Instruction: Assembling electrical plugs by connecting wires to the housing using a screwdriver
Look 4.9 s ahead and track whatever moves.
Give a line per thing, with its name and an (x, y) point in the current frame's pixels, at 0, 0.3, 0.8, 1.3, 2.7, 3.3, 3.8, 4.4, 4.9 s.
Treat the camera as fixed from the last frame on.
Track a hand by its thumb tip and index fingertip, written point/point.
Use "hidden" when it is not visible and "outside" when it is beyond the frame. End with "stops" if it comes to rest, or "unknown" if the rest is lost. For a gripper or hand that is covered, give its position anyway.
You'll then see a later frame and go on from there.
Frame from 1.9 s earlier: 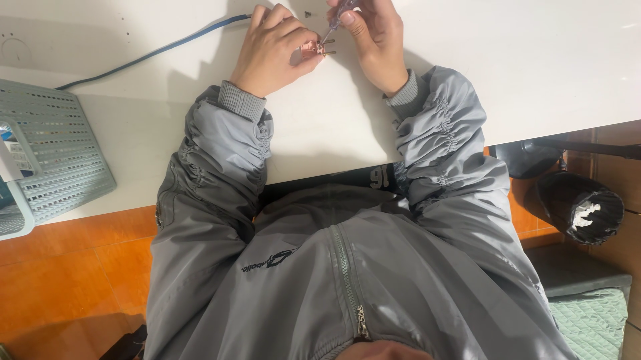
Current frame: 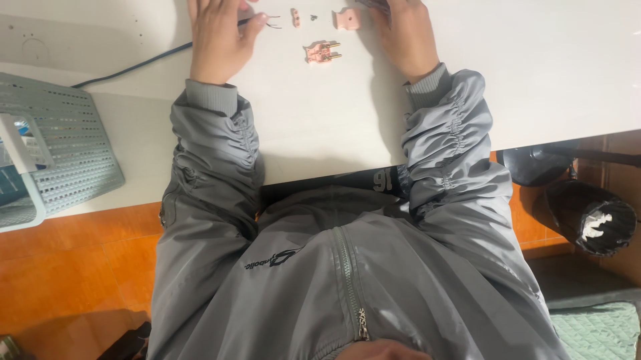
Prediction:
clear-handled screwdriver: (373, 4) (362, 2) outside stops
dark blue cable: (165, 54) (165, 59) (191, 60) (192, 61) (182, 68) (186, 65) stops
left hand: (263, 16)/(245, 13) (256, 18)/(251, 24) (309, 36)/(302, 43) (307, 45)/(301, 39) (320, 51)/(319, 40) (306, 33)/(299, 44) (310, 34)/(302, 47) (322, 66)/(313, 43) (315, 58)/(314, 55)
right hand: (379, 9)/outside (375, 9)/(379, 1) (323, 29)/(322, 34) (333, 27)/(334, 21) (328, 43)/(331, 34) (330, 32)/(333, 30) (328, 34)/(332, 31) (325, 46)/(328, 44) (331, 46)/(327, 44)

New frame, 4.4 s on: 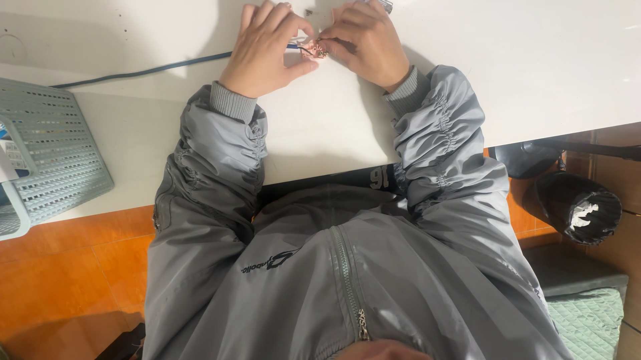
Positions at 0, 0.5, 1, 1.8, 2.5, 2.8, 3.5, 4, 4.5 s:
left hand: (314, 63)/(305, 39) (308, 55)/(306, 51) (310, 54)/(305, 48) (309, 55)/(304, 53) (310, 60)/(309, 55) (311, 53)/(307, 49) (312, 40)/(309, 45) (313, 54)/(310, 49) (311, 48)/(304, 49)

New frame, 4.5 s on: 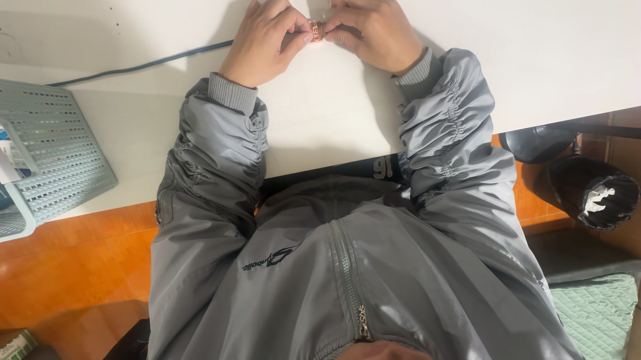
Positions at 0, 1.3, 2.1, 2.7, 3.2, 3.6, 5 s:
pink plug body with brass pins: (317, 31) (320, 31) (310, 34) (308, 36) (309, 35) (304, 35) (310, 31)
left hand: (309, 33)/(301, 35) (316, 36)/(308, 34) (311, 43)/(311, 30) (312, 47)/(311, 30) (308, 46)/(313, 29) (306, 47)/(303, 11) (319, 44)/(315, 27)
right hand: (323, 33)/(324, 31) (325, 39)/(324, 39) (313, 41)/(313, 31) (315, 40)/(320, 33) (315, 40)/(321, 33) (313, 43)/(317, 34) outside

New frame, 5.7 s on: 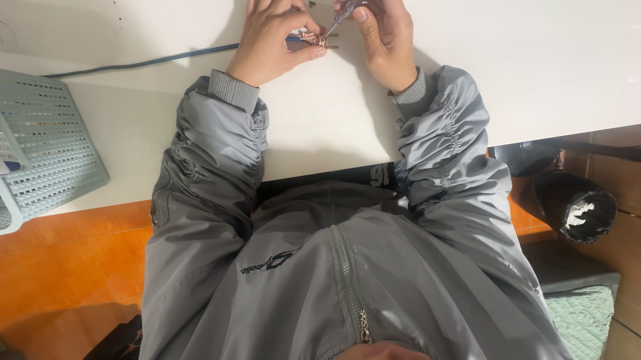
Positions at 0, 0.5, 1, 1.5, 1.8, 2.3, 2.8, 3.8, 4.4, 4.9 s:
pink plug body with brass pins: (314, 39) (314, 36) (321, 37) (317, 38) (317, 38) (319, 37) (317, 40) (317, 40) (321, 39) (317, 22)
pink plug cover: hidden hidden hidden hidden hidden hidden (347, 10) (316, 38) (321, 38) (315, 21)
clear-handled screwdriver: (345, 12) (337, 18) (336, 15) (334, 24) (334, 23) (335, 12) outside (381, 15) (384, 6) (376, 3)
left hand: (325, 51)/(315, 36) (324, 50)/(306, 39) (322, 53)/(315, 37) (321, 51)/(310, 37) (321, 49)/(311, 36) (324, 51)/(312, 35) (302, 16)/(297, 8) (299, 11)/(295, 12) (323, 37)/(314, 27) (315, 36)/(323, 11)
right hand: (359, 10)/(348, 2) (331, 18)/outside (335, 19)/outside (323, 25)/outside (323, 26)/outside (330, 20)/outside outside (317, 50)/(323, 32) (314, 50)/(327, 31) (314, 38)/(327, 12)

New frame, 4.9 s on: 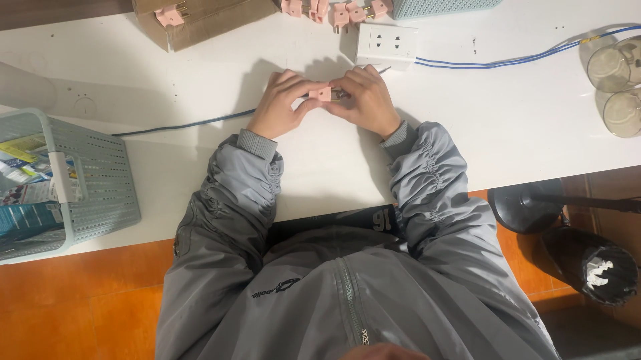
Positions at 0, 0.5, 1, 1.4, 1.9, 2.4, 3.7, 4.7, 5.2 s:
pink plug body with brass pins: (322, 94) (290, 51) (285, 50) (307, 65) (316, 69) (315, 72) (285, 52) (299, 57) (304, 60)
pink plug cover: (320, 93) (290, 51) (284, 50) (307, 65) (317, 69) (316, 72) (286, 52) (301, 58) (306, 61)
clear-handled screwdriver: (365, 80) (355, 81) (348, 78) (348, 76) (353, 79) (353, 80) (336, 74) (333, 66) (337, 70)
dark blue cable: (210, 120) (199, 123) (196, 127) (204, 125) (208, 125) (206, 127) (197, 135) stops
small dark screw: (318, 82) (318, 82) (317, 80) (315, 72) hidden hidden (291, 53) hidden hidden
left hand: (321, 104)/(326, 86) (288, 66)/(280, 44) (282, 58)/(284, 49) (304, 74)/(303, 66) (313, 77)/(315, 73) (310, 77)/(316, 76) (277, 60)/(282, 53) (293, 66)/(291, 65) (302, 72)/(297, 66)
right hand: (319, 104)/(329, 87) (322, 85)/(331, 66) (319, 80)/(324, 80) (328, 76)/(323, 74) (325, 80)/(327, 76) (319, 79)/(323, 75) (333, 78)/(332, 69) (341, 70)/(336, 62) (336, 72)/(340, 68)

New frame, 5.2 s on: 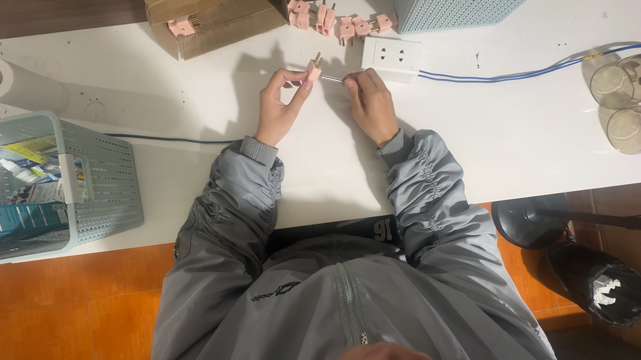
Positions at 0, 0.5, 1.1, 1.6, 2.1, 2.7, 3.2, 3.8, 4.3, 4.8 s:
pink plug body with brass pins: (312, 72) (314, 72) (313, 71) (308, 69) (306, 70) (324, 73) (317, 90) (299, 99) (323, 114) (319, 112)
pink plug cover: (314, 73) (316, 73) (315, 72) (309, 70) (307, 71) (324, 73) (317, 90) (299, 99) hidden hidden
clear-handled screwdriver: (345, 82) (346, 86) (346, 88) (345, 84) (338, 93) (346, 93) stops
dark blue cable: (205, 141) (206, 142) (206, 141) (205, 142) (206, 144) (220, 126) (222, 129) (199, 135) (208, 144) (201, 138)
white socket box with blue wires: (391, 59) (391, 59) (391, 59) (391, 59) (391, 59) (391, 59) (398, 58) (331, 119) stops
left hand: (310, 83)/(306, 78) (311, 84)/(306, 77) (311, 83)/(305, 77) (307, 81)/(303, 75) (302, 78)/(301, 75) (316, 84)/(314, 75) (308, 95)/(320, 86) (291, 103)/(300, 106) (325, 114)/(333, 96) (320, 117)/(325, 88)
right hand: (344, 84)/(348, 80) (341, 87)/(348, 82) (339, 92)/(348, 81) (340, 87)/(343, 80) (334, 92)/(335, 97) (352, 79)/(352, 69) (376, 76)/(396, 39) (320, 139)/(324, 96) (320, 142)/(328, 97) (320, 141)/(324, 101)

